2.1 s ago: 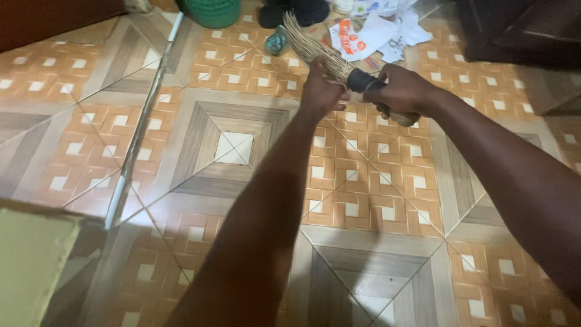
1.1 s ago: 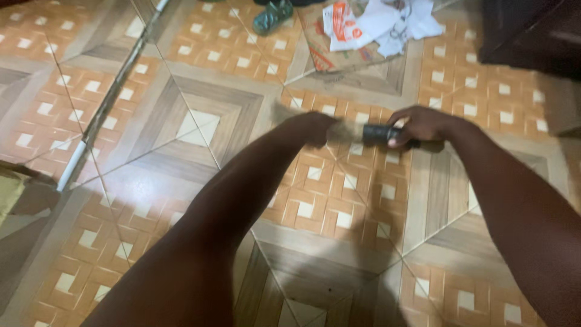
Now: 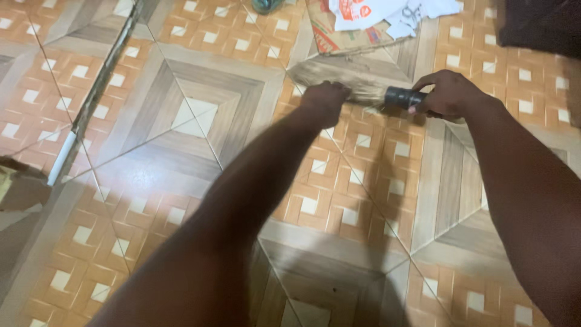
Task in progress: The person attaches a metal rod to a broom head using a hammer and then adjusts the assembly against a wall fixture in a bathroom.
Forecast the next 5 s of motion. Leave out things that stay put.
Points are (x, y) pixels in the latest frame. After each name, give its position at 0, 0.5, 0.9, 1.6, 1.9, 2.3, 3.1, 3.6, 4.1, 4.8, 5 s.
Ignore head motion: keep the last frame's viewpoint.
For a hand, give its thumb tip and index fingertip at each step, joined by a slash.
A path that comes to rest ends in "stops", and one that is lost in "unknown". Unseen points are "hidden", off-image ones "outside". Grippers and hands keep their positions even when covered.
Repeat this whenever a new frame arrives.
straw hand broom with black-wrapped handle: (374, 94) (374, 40) outside (324, 37) (315, 103) (342, 35) (333, 29) (308, 105) (324, 60) (349, 6) outside
left hand: (334, 108)/(348, 94) (334, 93)/(348, 72) (327, 75)/(335, 60) (322, 80)/(324, 56) (308, 121)/(305, 114) (338, 93)/(353, 65) (325, 95)/(337, 77) (274, 121)/(277, 114) (311, 82)/(314, 73) (330, 60)/(345, 31) (348, 39)/(358, 12)
right hand: (413, 115)/(415, 94) (389, 69)/(405, 62) (397, 23)/(400, 12) (356, 64)/(356, 51) (349, 105)/(342, 98) (361, 60)/(365, 54) (341, 51)/(351, 53) (349, 107)/(344, 96) (369, 68)/(364, 57) (390, 27)/(393, 12) (384, 7)/outside

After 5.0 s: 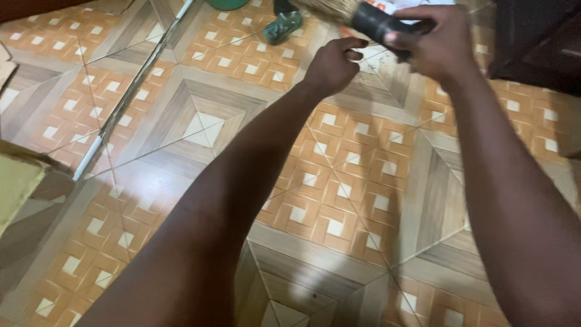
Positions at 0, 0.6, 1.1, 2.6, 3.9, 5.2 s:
straw hand broom with black-wrapped handle: (351, 14) (356, 41) (365, 52) (300, 58) (359, 12) outside
left hand: (351, 68)/(361, 45) (382, 47)/(375, 65) (382, 44)/(381, 62) (278, 73)/(282, 67) (321, 58)/(331, 42) outside
right hand: (384, 44)/(389, 24) (398, 57)/(394, 55) (396, 44)/(386, 56) (291, 63)/(282, 74) (344, 34)/(354, 44) outside

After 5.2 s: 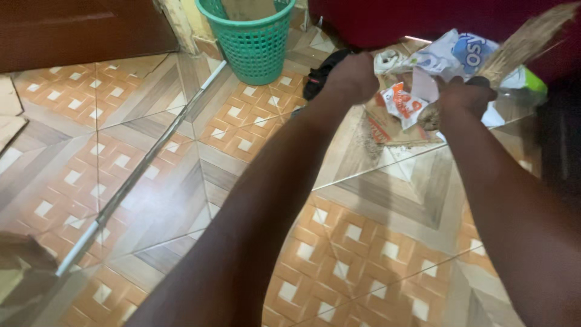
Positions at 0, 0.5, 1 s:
straw hand broom with black-wrapped handle: (490, 73) (452, 98) (443, 145)
left hand: (370, 78)/(365, 71) (388, 66)/(386, 56) (333, 80)/(332, 74)
right hand: (458, 81)/(486, 96) (416, 104)/(453, 118) (410, 146)/(441, 152)

